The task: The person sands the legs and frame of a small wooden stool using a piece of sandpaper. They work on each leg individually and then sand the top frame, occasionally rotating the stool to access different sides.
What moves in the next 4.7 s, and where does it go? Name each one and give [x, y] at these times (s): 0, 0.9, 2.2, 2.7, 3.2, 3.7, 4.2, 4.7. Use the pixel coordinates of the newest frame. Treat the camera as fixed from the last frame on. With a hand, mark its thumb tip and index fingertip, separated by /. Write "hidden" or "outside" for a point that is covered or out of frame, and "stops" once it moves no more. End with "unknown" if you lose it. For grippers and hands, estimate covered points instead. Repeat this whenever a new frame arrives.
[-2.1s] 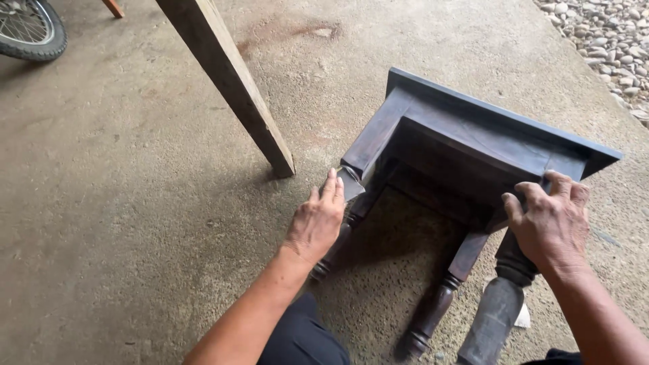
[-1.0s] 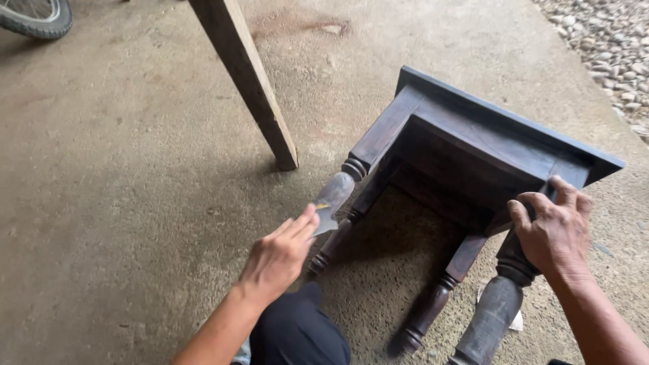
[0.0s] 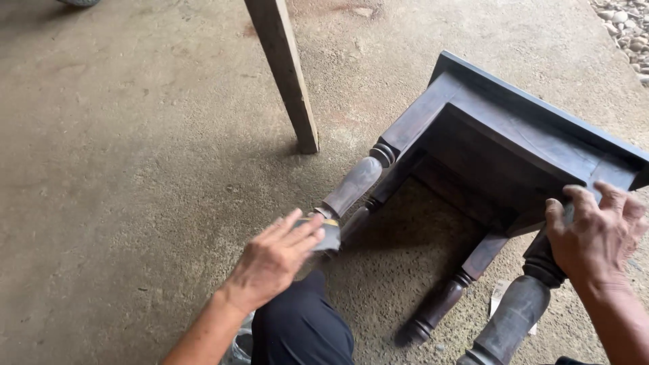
small dark wooden stool: [492, 182] [470, 182] [484, 177] [477, 180] [475, 178] [475, 178] [475, 178] [494, 167]
folded gray sandpaper: [323, 234] [293, 229] [333, 240] [315, 240] [319, 240] [327, 239] [389, 212] [488, 122]
left hand: [307, 245]/[317, 229] [288, 226]/[311, 206] [319, 182]/[308, 171] [311, 177]/[300, 166] [319, 246]/[311, 206] [323, 230]/[329, 228] [385, 229]/[401, 214] [416, 154]/[389, 137]
right hand: [554, 205]/[572, 196] [276, 241]/[274, 214] [357, 216]/[335, 224] [343, 205]/[314, 202] [356, 203]/[313, 207] [326, 255]/[333, 219] [409, 239]/[387, 197] [480, 129]/[469, 105]

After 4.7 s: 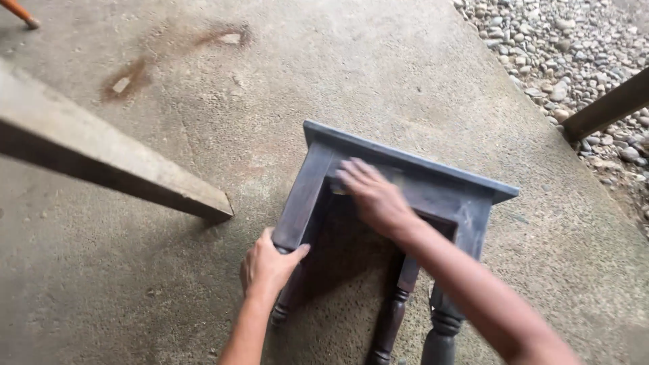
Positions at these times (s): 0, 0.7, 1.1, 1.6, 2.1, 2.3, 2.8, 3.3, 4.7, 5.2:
small dark wooden stool: [383, 228] [375, 205] [375, 213] [361, 209] [364, 219] [358, 220] [342, 218] [340, 218] [332, 226] [315, 231]
folded gray sandpaper: [365, 182] [339, 159] [350, 165] [389, 178] [374, 181] [363, 175] [335, 192] [335, 189] [355, 211] [399, 218]
left hand: [307, 248]/[278, 229] [296, 224]/[272, 219] [295, 227]/[273, 221] [291, 222]/[269, 216] [290, 229]/[267, 223] [286, 231]/[263, 224] [283, 172]/[278, 176] [281, 172]/[275, 174] [295, 178]/[293, 159] [298, 183]/[290, 158]
right hand: [360, 191]/[342, 170] [346, 169]/[332, 144] [357, 173]/[345, 147] [393, 189]/[385, 160] [361, 182]/[368, 160] [354, 176]/[362, 157] [325, 189]/[341, 176] [327, 188]/[345, 172] [341, 198]/[350, 185] [391, 202]/[393, 191]

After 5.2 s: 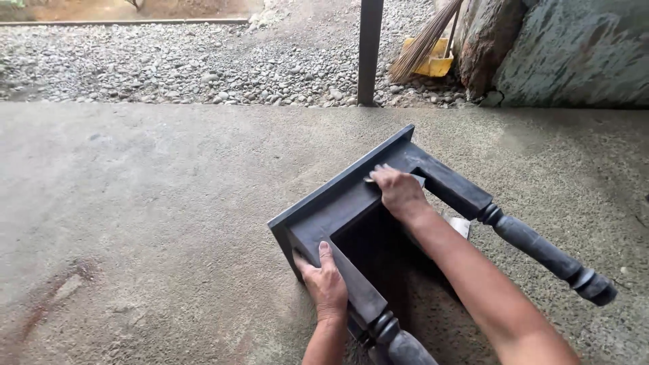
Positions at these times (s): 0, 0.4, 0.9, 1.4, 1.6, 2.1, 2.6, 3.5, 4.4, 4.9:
small dark wooden stool: [390, 233] [393, 243] [395, 225] [395, 225] [395, 225] [380, 236] [362, 227] [373, 215] [382, 223] [392, 229]
folded gray sandpaper: [398, 180] [398, 187] [524, 169] outside [598, 301] [457, 189] [398, 174] [420, 325] [435, 341] [443, 335]
left hand: [323, 242]/[290, 242] [323, 244]/[292, 243] [374, 233]/[345, 193] [392, 203]/[384, 158] [376, 216]/[365, 171] [332, 226]/[321, 207] [303, 238]/[275, 220] [308, 218]/[288, 224] [320, 228]/[336, 231] [323, 228]/[338, 232]
right hand: [382, 179]/[372, 175] [381, 182]/[375, 188] [524, 169]/[507, 158] outside/[641, 321] [604, 320]/[599, 298] [462, 189]/[434, 180] [383, 172]/[369, 167] [421, 349]/[385, 331] outside/[393, 358] [457, 350]/[439, 337]

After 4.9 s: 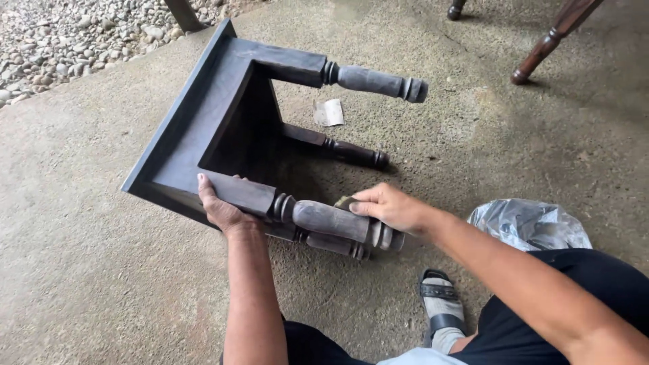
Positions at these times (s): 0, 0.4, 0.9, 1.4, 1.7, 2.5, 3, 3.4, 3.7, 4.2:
small dark wooden stool: [243, 134] [237, 134] [233, 144] [226, 152] [230, 148] [260, 133] [248, 127] [243, 127] [246, 128] [249, 127]
folded gray sandpaper: [347, 204] [373, 227] [378, 217] [371, 225] [370, 223] [370, 219] [385, 252] [401, 242] [411, 242] [380, 242]
left hand: [199, 176]/[222, 174] [195, 176]/[217, 175] [197, 179]/[219, 174] [192, 186]/[216, 182] [193, 182]/[215, 181] [215, 179]/[175, 199] [223, 161]/[193, 149] stops
right hand: [359, 208]/[346, 207] [374, 236]/[371, 216] [383, 225]/[383, 212] [378, 230]/[377, 214] [382, 233]/[376, 217] [367, 210]/[356, 199] [398, 259]/[386, 233] [406, 246]/[386, 228] [398, 264]/[387, 238] [384, 250]/[378, 234]

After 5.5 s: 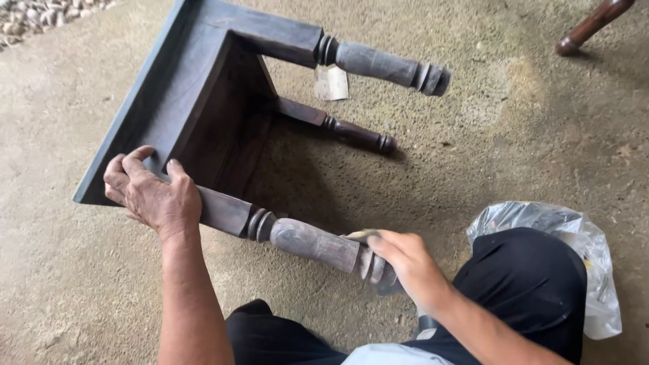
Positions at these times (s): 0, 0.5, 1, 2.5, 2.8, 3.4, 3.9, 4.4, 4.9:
small dark wooden stool: [215, 122] [216, 125] [211, 121] [226, 137] [227, 143] [228, 139] [218, 141] [219, 135] [235, 136]
folded gray sandpaper: [365, 237] [379, 246] [388, 281] [189, 220] [152, 203] [137, 193] [208, 179] [197, 171] [184, 196]
left hand: [173, 165]/[151, 154] [175, 166]/[151, 153] [167, 162]/[147, 150] [163, 227]/[189, 184] [166, 230]/[176, 192] [163, 220]/[187, 192] [149, 204]/[178, 206] [159, 196]/[186, 206] [163, 213]/[198, 205]
right hand: [374, 241]/[351, 240] [397, 269]/[389, 242] [395, 297]/[384, 275] [185, 246]/[150, 240] [137, 244]/[113, 230] [116, 226]/[91, 217] [201, 181]/[198, 186] [193, 177]/[190, 183] [190, 200]/[176, 190]

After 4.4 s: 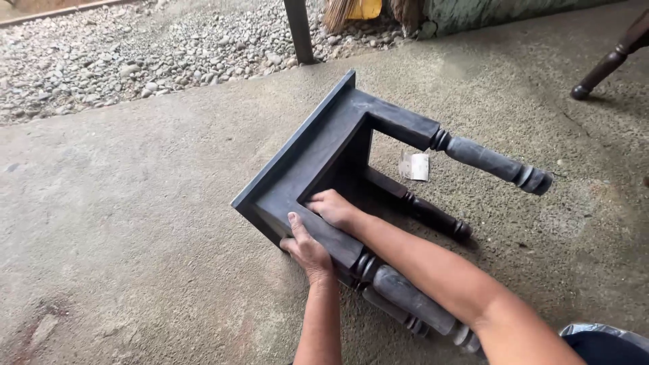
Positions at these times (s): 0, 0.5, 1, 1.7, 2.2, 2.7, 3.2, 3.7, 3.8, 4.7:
small dark wooden stool: [347, 180] [355, 183] [357, 192] [362, 188] [354, 201] [337, 174] [329, 182] [323, 179] stops
folded gray sandpaper: [312, 202] [316, 221] [316, 226] [351, 238] [402, 300] [434, 320] [418, 219] [376, 102] [403, 115] [372, 96]
left hand: [290, 215]/[295, 228] [284, 229]/[301, 229] [388, 271]/[409, 257] [402, 275]/[431, 257] [340, 282]/[325, 282] [251, 169]/[227, 173] [258, 170]/[232, 181] [262, 161]/[243, 175] [262, 160]/[244, 173] [263, 163]/[248, 173]
right hand: [309, 206]/[303, 210] [320, 226]/[310, 214] [315, 268]/[296, 255] [357, 275]/[362, 277] [434, 316]/[404, 311] [419, 285]/[409, 284] [434, 226]/[428, 217] [352, 101]/[347, 109] [390, 113]/[377, 117] [354, 97]/[346, 96]

